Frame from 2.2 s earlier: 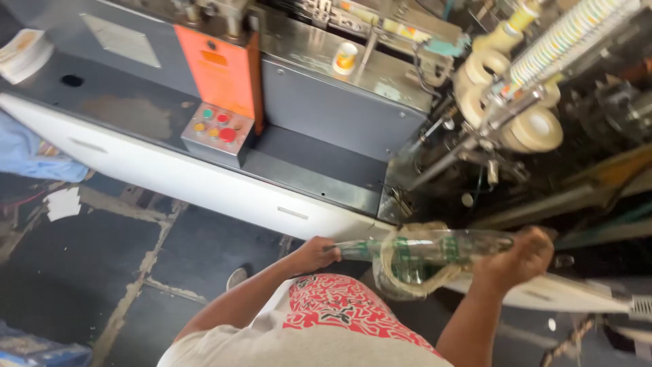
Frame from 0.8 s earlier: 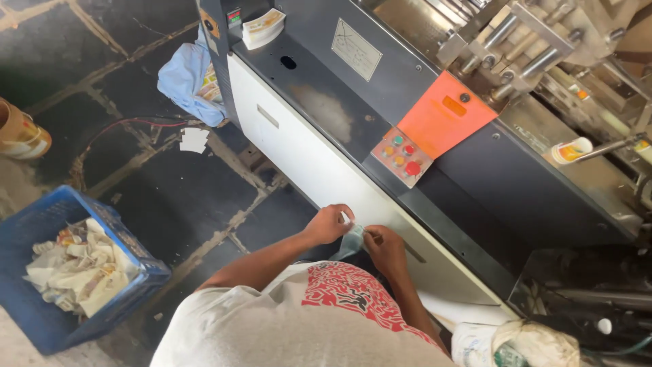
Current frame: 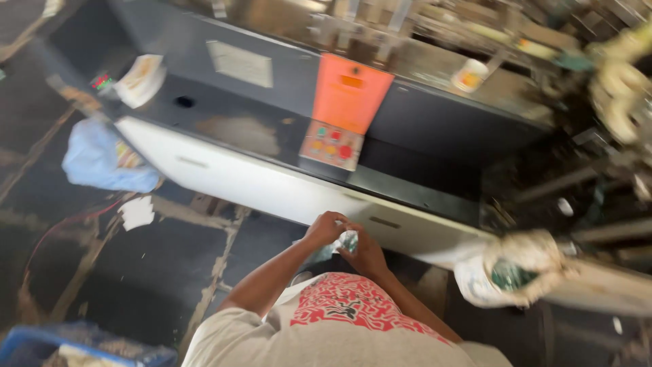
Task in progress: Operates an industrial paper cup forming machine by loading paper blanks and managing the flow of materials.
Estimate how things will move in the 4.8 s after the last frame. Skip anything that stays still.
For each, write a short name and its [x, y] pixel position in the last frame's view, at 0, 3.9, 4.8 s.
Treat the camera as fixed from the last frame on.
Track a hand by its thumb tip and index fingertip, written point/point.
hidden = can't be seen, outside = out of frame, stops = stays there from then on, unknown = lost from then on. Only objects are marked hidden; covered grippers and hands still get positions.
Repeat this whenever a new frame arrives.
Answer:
clear plastic sleeve with green print: [341, 245] [332, 253] [313, 268]
left hand: [349, 226]/[347, 226] [324, 268]/[321, 264] [307, 292]/[299, 283]

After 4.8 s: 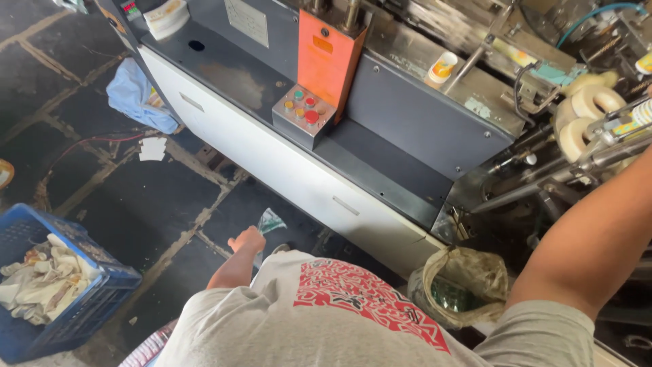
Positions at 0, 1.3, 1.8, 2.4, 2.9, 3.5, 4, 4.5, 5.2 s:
clear plastic sleeve with green print: [270, 222] [258, 247] [266, 227] [262, 198] [221, 196] [138, 212] [116, 172] [34, 90] [51, 61]
stack of nested paper cups: hidden hidden hidden [443, 32] [222, 160] [135, 222] [131, 195] [15, 83] [40, 61]
left hand: [257, 241]/[254, 233] [247, 263]/[245, 259] [269, 221]/[266, 217] [260, 201]/[258, 189] [243, 199]/[227, 181] [141, 171]/[141, 164] [131, 149]/[130, 157] [50, 98]/[82, 99] [81, 66]/[85, 51]

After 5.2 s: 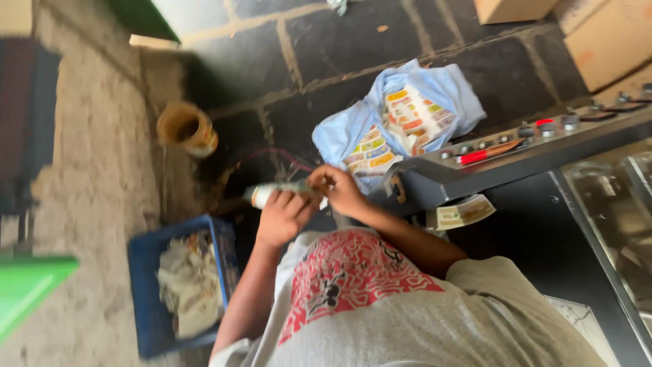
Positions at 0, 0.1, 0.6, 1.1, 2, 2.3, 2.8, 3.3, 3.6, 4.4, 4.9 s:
clear plastic sleeve with green print: [283, 194] [309, 199] [306, 189] [302, 215] [322, 198] [386, 11] stops
stack of nested paper cups: [275, 194] [277, 198] [288, 217] [298, 234] [319, 197] [387, 8] stops
maroon and blue striped cloth: [25, 117] [25, 117] [25, 117] [25, 117] [25, 117] [25, 117] [25, 117] [143, 116] [128, 115] [126, 92] [123, 109]
thick stack of white paper blanks: hidden hidden hidden hidden hidden hidden hidden hidden hidden [100, 176] [95, 195]
left hand: [306, 209]/[318, 198] [309, 207]/[316, 198] [309, 192]/[300, 186] [295, 184]/[300, 193] [327, 240]/[319, 217] [259, 247]/[250, 240] [209, 219]/[191, 211] [151, 220]/[153, 233] [130, 229]/[133, 234] [95, 119]/[96, 128] [124, 175]/[104, 218]
right hand: [317, 185]/[313, 181] [312, 193]/[312, 184] [310, 200]/[310, 183] [306, 196]/[306, 195] [334, 186]/[325, 199] [364, 52]/[360, 58] [177, 188]/[180, 200] [153, 155]/[159, 166] [119, 108]/[128, 124] [112, 126]/[104, 130] [99, 106]/[87, 107]

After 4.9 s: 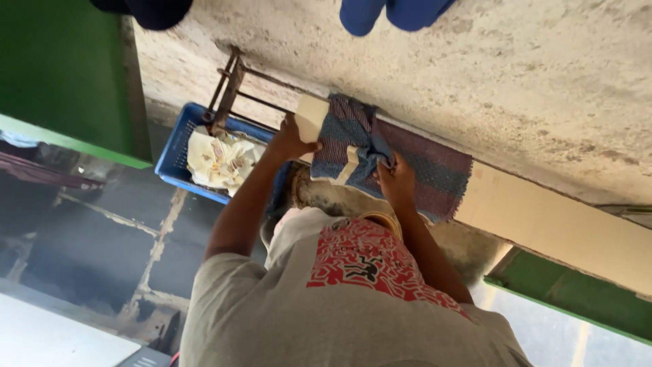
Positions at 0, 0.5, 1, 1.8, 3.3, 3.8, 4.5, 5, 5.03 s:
maroon and blue striped cloth: [392, 161] [394, 161] [376, 164] hidden hidden hidden hidden hidden hidden
thick stack of white paper blanks: [311, 120] [303, 129] [228, 141] outside outside outside outside outside outside
left hand: [319, 148]/[291, 116] [312, 151]/[284, 123] [244, 163]/[206, 146] outside outside outside outside outside outside
right hand: [379, 161]/[383, 150] [380, 161]/[382, 153] [275, 158]/[278, 130] outside outside outside outside outside outside

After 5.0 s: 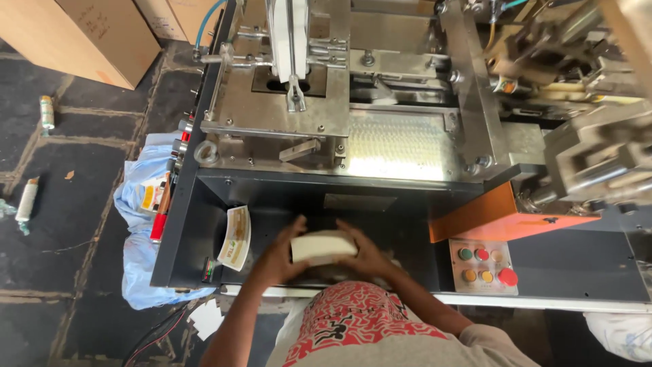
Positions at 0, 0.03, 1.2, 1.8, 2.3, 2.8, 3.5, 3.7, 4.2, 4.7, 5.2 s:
thick stack of white paper blanks: [323, 247] [322, 247] [348, 243] stops
thin bundle of white paper blanks: hidden hidden [406, 180] [412, 175] [421, 174] [398, 226] [406, 223] stops
thin bundle of white paper blanks: hidden hidden hidden hidden hidden hidden [338, 222] [332, 227] [350, 222] [410, 174] [377, 258]
left hand: [309, 264]/[299, 215] [305, 256]/[292, 213] [389, 197]/[394, 160] [389, 185]/[397, 163] [395, 185]/[412, 161] [379, 225]/[377, 216] [325, 238]/[319, 207] [324, 247]/[320, 213] [333, 231]/[332, 210] [397, 186]/[404, 158] [372, 254]/[372, 239]
right hand: [335, 266]/[331, 235] [335, 261]/[332, 230] [409, 193]/[402, 163] [413, 194]/[412, 154] [420, 186]/[423, 160] [406, 244]/[422, 210] [349, 238]/[348, 210] [346, 236]/[336, 227] [351, 236]/[346, 212] [420, 194]/[419, 160] [387, 272]/[395, 243]

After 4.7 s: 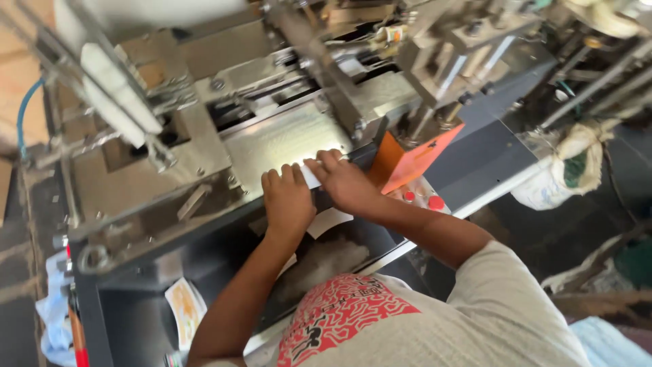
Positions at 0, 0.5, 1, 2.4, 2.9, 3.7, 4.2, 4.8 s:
thin bundle of white paper blanks: [309, 175] [326, 262] [325, 233] hidden hidden hidden hidden hidden
clear plastic sleeve with green print: hidden hidden hidden hidden hidden [599, 193] [600, 200] [587, 304]
left hand: [304, 192]/[295, 165] [320, 261]/[315, 247] [324, 245]/[295, 234] [584, 190]/[592, 169] [517, 189]/[508, 189] [620, 198]/[611, 207] [651, 209]/[647, 214] outside
right hand: [328, 188]/[309, 160] [341, 268]/[334, 240] [329, 243]/[330, 223] [611, 222]/[605, 216] [593, 192]/[583, 185] [590, 197]/[580, 186] [567, 196]/[558, 193] [534, 183]/[531, 174]

